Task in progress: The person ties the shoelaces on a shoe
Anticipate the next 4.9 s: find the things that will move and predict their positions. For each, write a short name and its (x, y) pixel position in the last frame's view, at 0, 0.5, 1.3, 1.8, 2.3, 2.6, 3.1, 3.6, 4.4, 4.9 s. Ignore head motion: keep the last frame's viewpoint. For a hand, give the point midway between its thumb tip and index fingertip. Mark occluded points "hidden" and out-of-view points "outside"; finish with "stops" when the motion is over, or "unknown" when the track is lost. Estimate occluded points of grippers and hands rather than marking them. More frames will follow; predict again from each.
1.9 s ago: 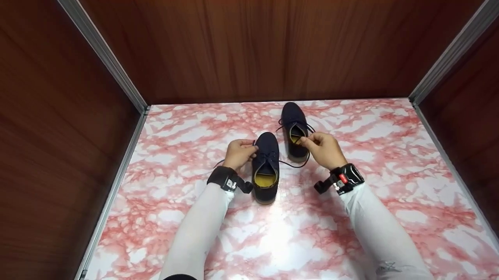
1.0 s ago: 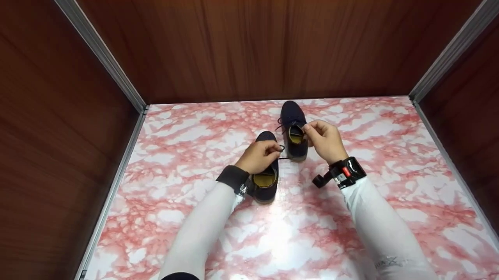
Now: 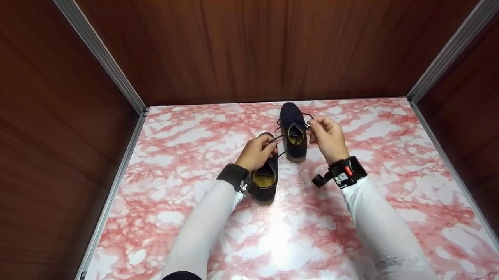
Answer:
dark navy shoelace: (278, 155) (279, 149) (270, 149) (270, 148) (268, 150) (269, 150) (269, 153) (268, 154) stops
left hand: (280, 142) (286, 151) (273, 147) (272, 142) (269, 141) (270, 138) (269, 138) (267, 139) (261, 145) (261, 150)
right hand: (313, 120) (284, 118) (284, 142) (287, 141) (291, 148) (292, 149) (291, 143) (284, 152) (273, 158) (279, 155)

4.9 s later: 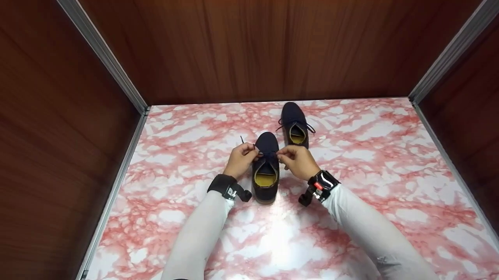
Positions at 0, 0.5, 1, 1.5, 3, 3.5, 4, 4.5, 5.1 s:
left hand: (262, 149) (262, 149) (266, 153) (270, 154) (264, 148) (260, 140) (257, 133) (256, 134) (251, 136)
right hand: (281, 154) (279, 149) (278, 150) (279, 144) (296, 128) (290, 133) (289, 136) (289, 131) (301, 131)

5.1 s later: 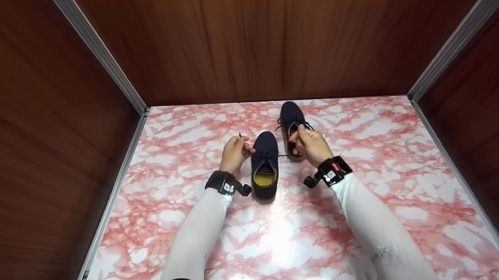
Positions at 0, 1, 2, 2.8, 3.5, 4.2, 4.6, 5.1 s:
left hand: (250, 136) (245, 153) (244, 153) (247, 154) stops
right hand: (300, 130) (313, 135) (309, 144) (310, 145) (299, 148) (296, 147) (294, 146) (293, 141)

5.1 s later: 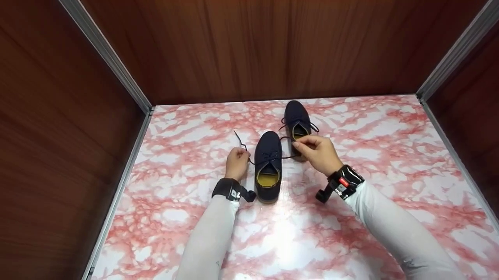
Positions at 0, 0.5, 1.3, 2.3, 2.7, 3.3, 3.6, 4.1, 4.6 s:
dark navy shoelace: (269, 159) (268, 159) (271, 157) (266, 156) (264, 153) (259, 151) stops
left hand: (252, 151) (253, 146) (265, 140) (265, 146) (261, 144) (259, 143) (260, 145) (259, 146) (247, 145)
right hand: (297, 142) (294, 138) (293, 126) (262, 111) (282, 128) (263, 159) (263, 159) (263, 160) (272, 159)

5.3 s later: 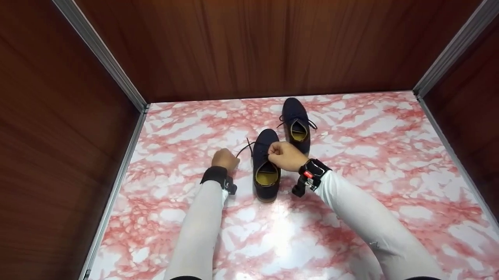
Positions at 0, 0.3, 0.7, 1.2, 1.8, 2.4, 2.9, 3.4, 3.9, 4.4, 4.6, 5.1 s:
dark navy shoelace: (259, 147) (258, 147) (258, 147) (261, 148) (261, 149) (262, 151) (262, 151) (270, 155) stops
left hand: (239, 160) (239, 159) (238, 160) (237, 160) (239, 160) (240, 160) (248, 163) (273, 165) (282, 163) (265, 149) (270, 150) (273, 152)
right hand: (275, 155) (275, 155) (272, 152) (277, 148) (280, 145) (281, 145) (283, 143) stops

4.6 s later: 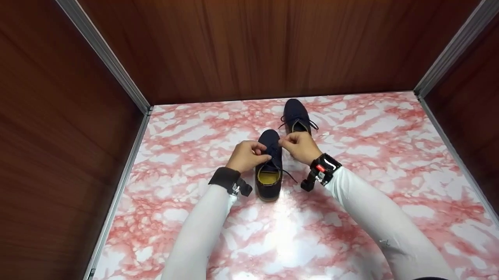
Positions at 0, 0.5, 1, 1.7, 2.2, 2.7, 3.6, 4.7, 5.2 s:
right hand: (284, 141) (283, 141) (285, 154) (277, 165) (286, 157) (289, 158) (277, 148) (279, 151) (281, 153)

